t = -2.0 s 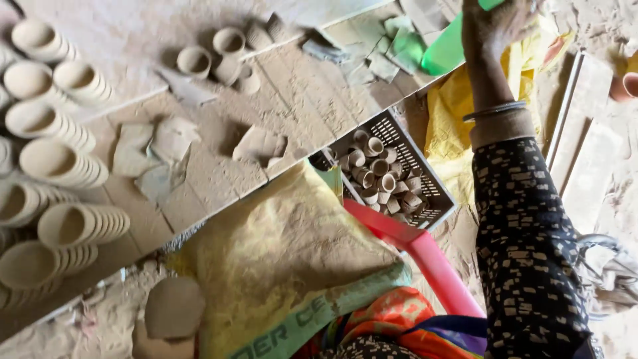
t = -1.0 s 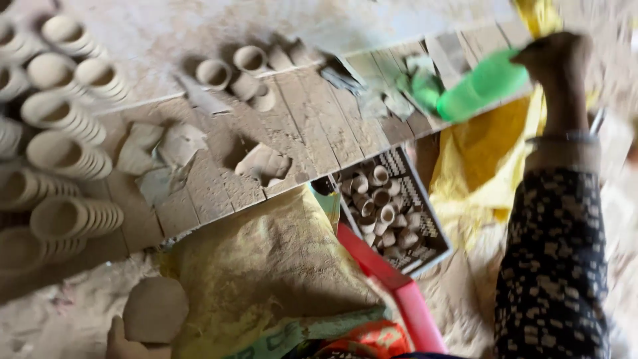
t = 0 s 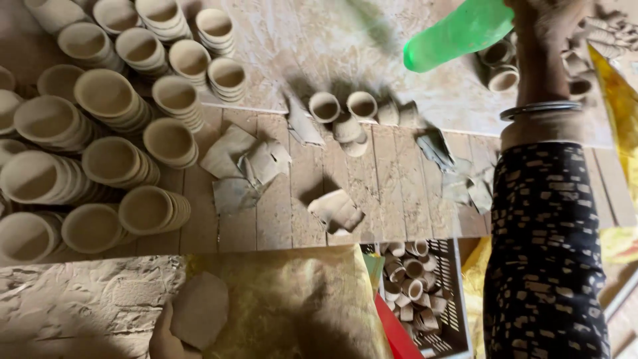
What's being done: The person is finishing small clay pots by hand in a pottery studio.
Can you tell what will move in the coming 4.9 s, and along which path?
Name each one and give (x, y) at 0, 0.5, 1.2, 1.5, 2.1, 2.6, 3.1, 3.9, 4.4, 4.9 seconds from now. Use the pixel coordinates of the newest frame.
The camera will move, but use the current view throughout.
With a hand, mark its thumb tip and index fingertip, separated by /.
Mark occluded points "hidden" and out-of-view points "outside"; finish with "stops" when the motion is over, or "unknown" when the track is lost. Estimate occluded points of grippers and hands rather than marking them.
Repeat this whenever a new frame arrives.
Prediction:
green plastic bottle: (465, 32) (423, 25) (407, 33) (401, 36) (401, 36) hidden hidden hidden hidden hidden
small ribbed clay pot: (346, 128) (346, 128) (346, 128) (346, 128) (354, 109) (442, 261) outside (413, 355) (388, 334) outside
rounded piece of sandpaper: (200, 310) (202, 311) (209, 299) (192, 305) (194, 305) (209, 309) outside outside outside outside
left hand: (163, 299)/(182, 289) (166, 292)/(188, 285) (179, 293)/(200, 276) (154, 308)/(174, 290) (155, 308)/(182, 293) (166, 309)/(189, 282) outside/(212, 350) outside outside outside
right hand: (465, 99)/(482, 90) (451, 33)/(471, 16) (448, 90)/(459, 80) (378, 111)/(381, 96) (347, 115)/(369, 95) (419, 287)/(480, 280) (497, 353)/outside (443, 350)/outside (405, 347)/(376, 343) outside

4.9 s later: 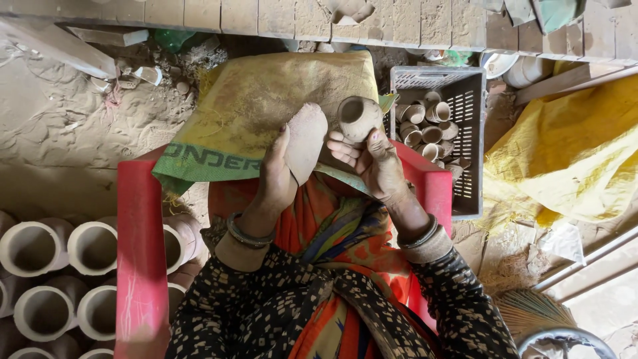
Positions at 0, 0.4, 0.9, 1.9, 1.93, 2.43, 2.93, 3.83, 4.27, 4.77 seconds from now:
small ribbed clay pot: (359, 118) (347, 127) (375, 141) hidden hidden hidden hidden hidden hidden hidden
rounded piece of sandpaper: (305, 143) (307, 144) (314, 151) (383, 150) (384, 149) (373, 151) (365, 160) (363, 152) (346, 157) (355, 158)
left hand: (281, 128)/(304, 117) (283, 131)/(308, 118) (287, 144)/(315, 131) (396, 218)/(438, 184) (396, 217)/(436, 187) (410, 158)/(410, 120) (381, 121)/(391, 108) (404, 176)/(419, 156) (358, 120)/(366, 108) (379, 144)/(390, 121)
right hand: (378, 132)/(348, 124) (365, 146)/(356, 138) (405, 134)/(362, 129) (401, 148)/(388, 133) (399, 152)/(386, 137) (373, 121)/(378, 101) (379, 147)/(368, 136) (366, 160)/(365, 142) (357, 153)/(355, 151) (369, 152)/(366, 154)

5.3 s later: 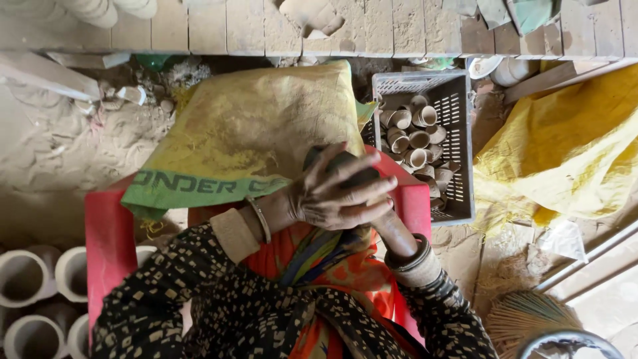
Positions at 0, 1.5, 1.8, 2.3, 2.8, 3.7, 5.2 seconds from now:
small ribbed clay pot: hidden hidden hidden (336, 185) (345, 181) (358, 177) (359, 141)
rounded piece of sandpaper: (341, 172) (335, 169) (334, 173) (319, 188) (321, 186) (324, 183) (295, 157)
left hand: (380, 217)/(393, 202) (375, 201)/(388, 177) (346, 147)/(359, 135) (332, 144)/(348, 134) (327, 140)/(337, 122) (304, 129)/(312, 121) (268, 139)/(291, 125)
right hand: (354, 172)/(354, 171) (342, 173)/(343, 169) (341, 173)/(339, 161) (323, 189)/(326, 177) (323, 180)/(318, 170) (384, 155)/(350, 150) (385, 135)/(345, 125)

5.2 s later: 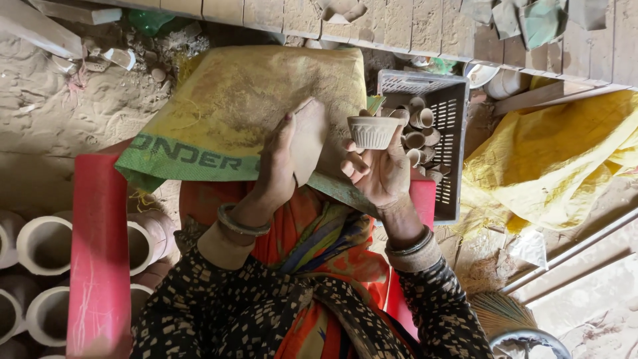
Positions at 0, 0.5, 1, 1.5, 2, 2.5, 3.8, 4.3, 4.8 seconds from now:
small ribbed clay pot: (373, 132) (346, 130) (354, 129) (349, 136) (343, 143) (344, 144) (363, 134) (354, 136) (351, 141)
rounded piece of sandpaper: (308, 140) (315, 133) (300, 126) (302, 123) (303, 120) (304, 117) hidden (294, 126) (317, 142)
left hand: (286, 117)/(307, 107) (307, 119)/(327, 100) (326, 142)/(327, 101) (353, 143)/(348, 98) (321, 104)/(319, 67) (291, 124)/(317, 78) (347, 133)/(331, 96) (273, 102)/(288, 70) (307, 146)/(334, 106)
right hand: (399, 128)/(362, 114) (372, 139)/(353, 124) (353, 159)/(355, 142) (355, 157)/(352, 150) (349, 164)/(351, 154) (355, 169)/(349, 139) (357, 160)/(356, 155) (369, 161)/(365, 128) (347, 171)/(352, 142)

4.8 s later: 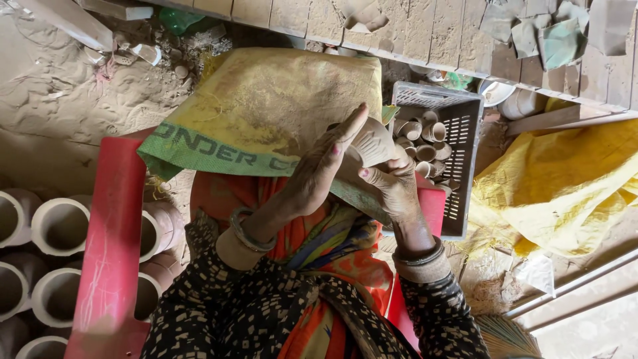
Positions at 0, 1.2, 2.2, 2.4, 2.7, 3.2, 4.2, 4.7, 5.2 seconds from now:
small ribbed clay pot: (370, 143) (352, 155) (373, 151) (381, 150) (407, 163) (389, 164) (388, 152) (401, 161) (395, 174)
rounded piece of sandpaper: (339, 140) hidden (354, 140) (341, 140) (333, 141) (348, 156) (356, 132) (388, 174) (366, 177)
left hand: (330, 143)/(358, 106) (326, 107)/(333, 73) (343, 146)/(360, 120) (338, 156)/(352, 140) (325, 156)/(343, 126) (384, 187)/(399, 166) (363, 163)/(383, 156) (399, 188)/(409, 171) (389, 197)/(397, 183)
right hand: (363, 172)/(370, 144) (349, 180)/(349, 165) (409, 134)/(375, 129) (418, 134)/(378, 126) (446, 132)/(393, 143) (410, 138)/(383, 135) (398, 137)/(380, 130) (427, 150)/(401, 138) (409, 147)/(387, 145)

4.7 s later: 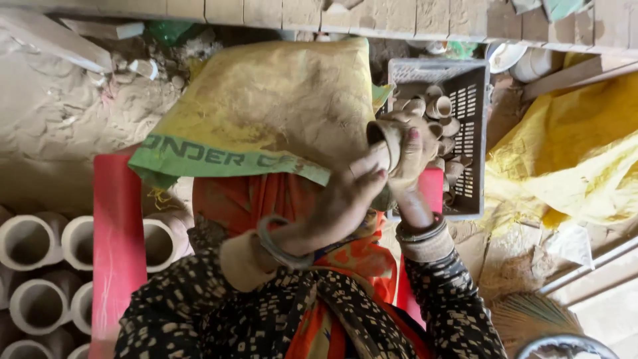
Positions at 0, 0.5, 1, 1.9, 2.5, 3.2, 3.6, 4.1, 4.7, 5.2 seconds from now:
small ribbed clay pot: (386, 146) (381, 160) (377, 154) (388, 146) (382, 142) (412, 141) (414, 140) (390, 141) (389, 149) (388, 149)
rounded piece of sandpaper: (369, 162) (350, 167) (354, 166) (348, 125) (347, 120) (308, 144) (307, 149) (311, 153) (362, 159) (369, 165)
left hand: (382, 175)/(392, 156) (377, 185)/(383, 170) (375, 183)/(386, 170) (363, 162)/(380, 149) (359, 151)/(373, 140) (301, 136)/(312, 115) (300, 151)/(309, 143) (313, 165)/(319, 144) (383, 191)/(394, 159) (381, 177)/(388, 160)
right hand: (410, 131)/(383, 122) (391, 131)/(370, 131) (381, 132)/(374, 128) (403, 123)/(382, 126) (390, 123)/(378, 120) (440, 113)/(397, 106) (438, 135)/(388, 123) (427, 122)/(384, 113) (397, 134)/(384, 123) (408, 129)/(386, 122)

